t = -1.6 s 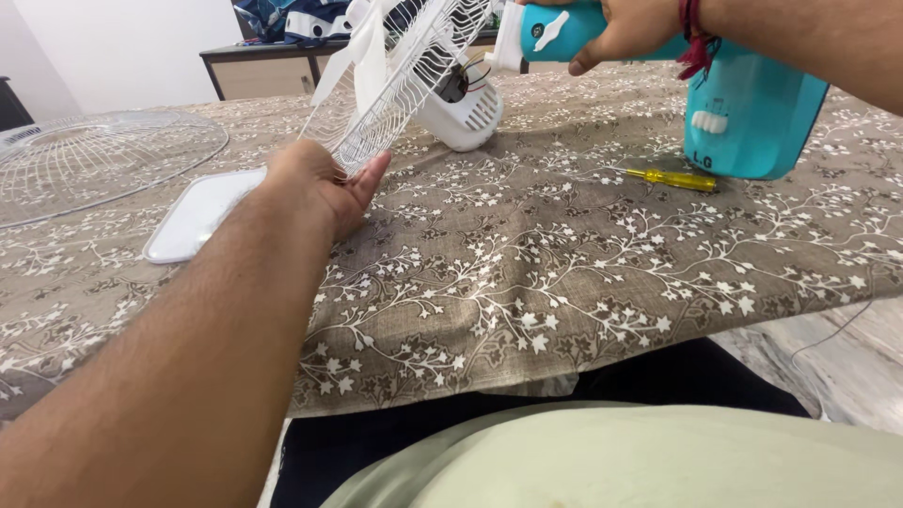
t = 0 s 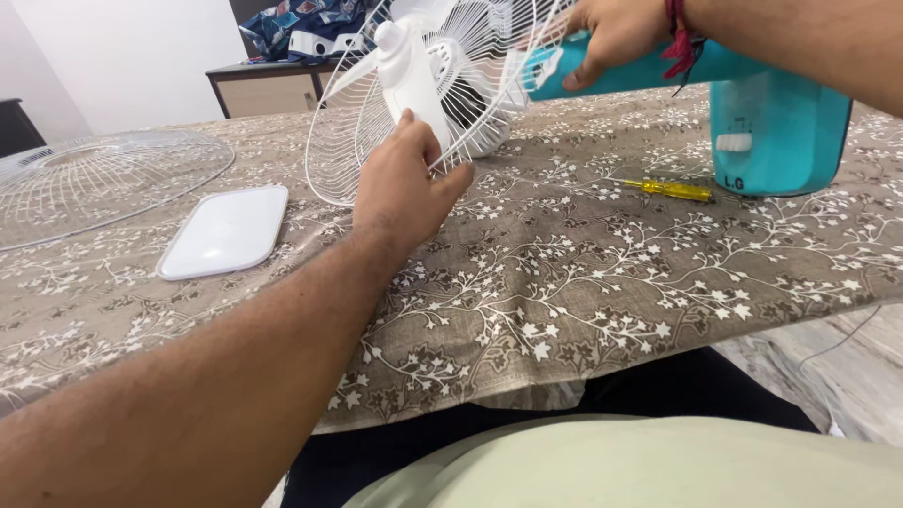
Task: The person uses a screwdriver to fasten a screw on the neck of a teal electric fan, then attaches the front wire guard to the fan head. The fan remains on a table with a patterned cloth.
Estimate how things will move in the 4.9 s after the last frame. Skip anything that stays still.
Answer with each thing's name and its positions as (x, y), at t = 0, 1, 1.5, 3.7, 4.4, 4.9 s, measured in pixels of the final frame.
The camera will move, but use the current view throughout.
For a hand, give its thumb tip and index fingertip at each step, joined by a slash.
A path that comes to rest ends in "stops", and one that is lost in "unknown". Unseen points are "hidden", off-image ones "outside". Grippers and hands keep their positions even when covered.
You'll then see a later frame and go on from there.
teal and white electric fan: (557, 68) (540, 67) (538, 68) (544, 59) (533, 59) (518, 66)
left hand: (467, 172)/(432, 155) (476, 120)/(445, 134) (493, 117)/(451, 139) (497, 143)/(509, 117) (328, 120)/(309, 110) (259, 96)/(278, 134)
right hand: (573, 90)/(564, 49) (622, 95)/(619, 40) (630, 97)/(627, 39) unknown

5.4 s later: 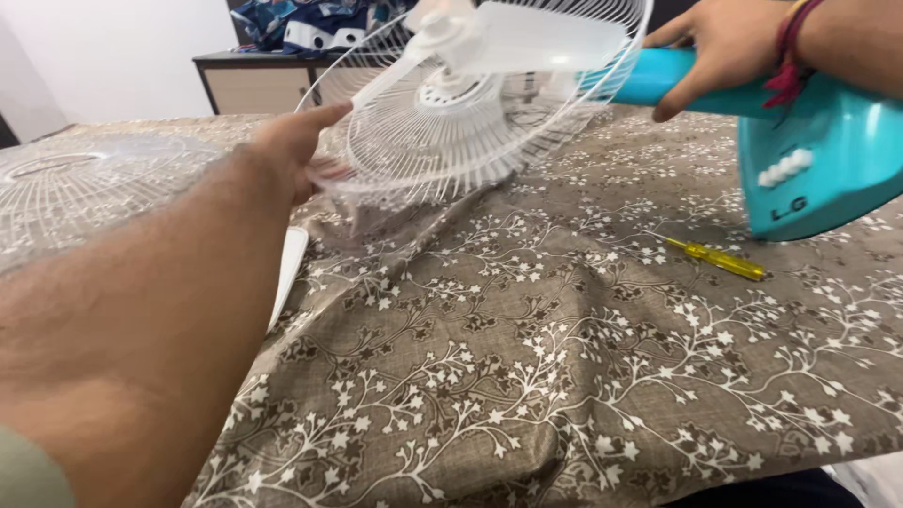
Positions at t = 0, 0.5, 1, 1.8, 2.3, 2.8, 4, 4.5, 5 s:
teal and white electric fan: (600, 76) (594, 83) (578, 83) (581, 90) (570, 91) stops
left hand: (343, 107)/(338, 131) (333, 83)/(333, 97) (321, 84)/(334, 120) (327, 70)/(325, 93) (309, 73)/(329, 95) (316, 64)/(328, 91) (331, 93)/(335, 112) (359, 168)/(303, 148) (378, 210)/(325, 183)
right hand: (666, 122)/(649, 42) (656, 121)/(646, 53) (642, 112)/(619, 70) (637, 122)/(615, 75) (632, 122)/(610, 82) (630, 123)/(615, 74) (625, 130)/(641, 98) (633, 120)/(632, 85) (612, 113)/(608, 83)

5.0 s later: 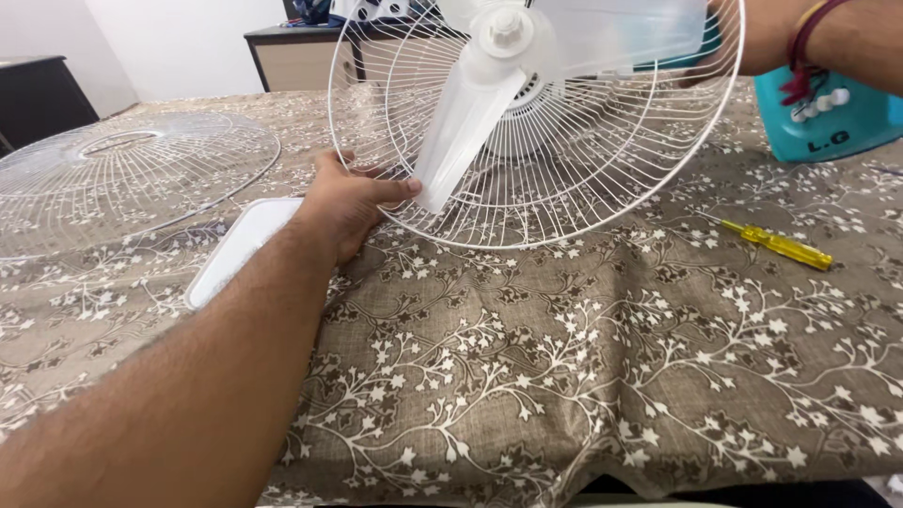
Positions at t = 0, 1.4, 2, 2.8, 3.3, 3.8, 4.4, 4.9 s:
teal and white electric fan: (628, 54) (635, 44) (631, 38) (605, 62) (617, 60) (618, 52) (688, 56) (688, 56)
white front wire fan guard: (124, 172) (124, 172) (124, 172) (164, 173) (168, 146) (119, 107) outside (556, 7)
left hand: (412, 187)/(357, 157) (339, 154)/(325, 144) (168, 229)/(105, 226) (225, 173)/(192, 174) (222, 154)/(185, 146) (232, 129)/(170, 132) outside (680, 91)/(616, 23)
right hand: (678, 83)/(675, 48) outside (537, 204)/(523, 200) (518, 205)/(500, 198) (497, 223)/(507, 205) (507, 202)/(513, 194) outside/(659, 31) (819, 25)/(773, 71)

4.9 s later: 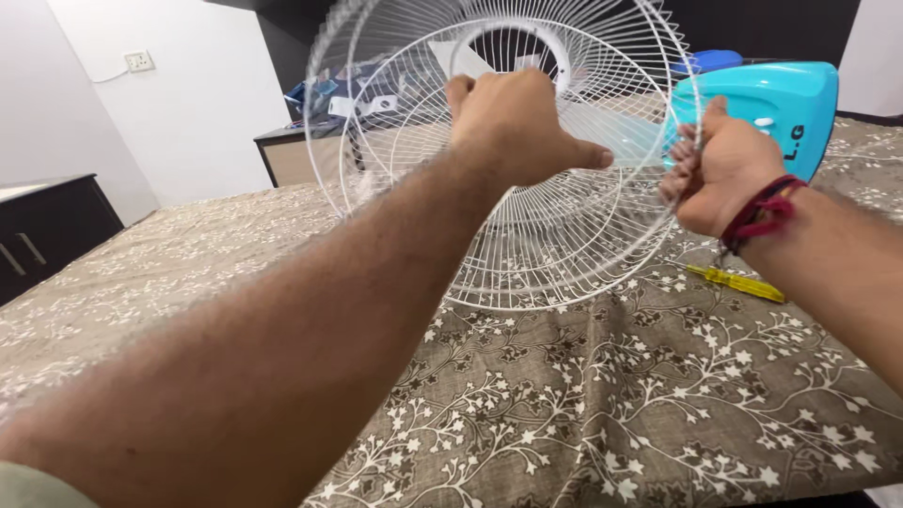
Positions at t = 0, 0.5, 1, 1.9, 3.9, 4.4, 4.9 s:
white front wire fan guard: (501, 99) (537, 132) (520, 137) (514, 139) stops
left hand: (600, 160)/(546, 110) (353, 130)/(308, 166) (399, 134)/(328, 153) (417, 128)/(336, 134) (420, 144)/(329, 186) stops
right hand: (715, 99)/(688, 135) (728, 135)/(723, 132) (688, 83)/(689, 131) (659, 79)/(683, 118) unknown

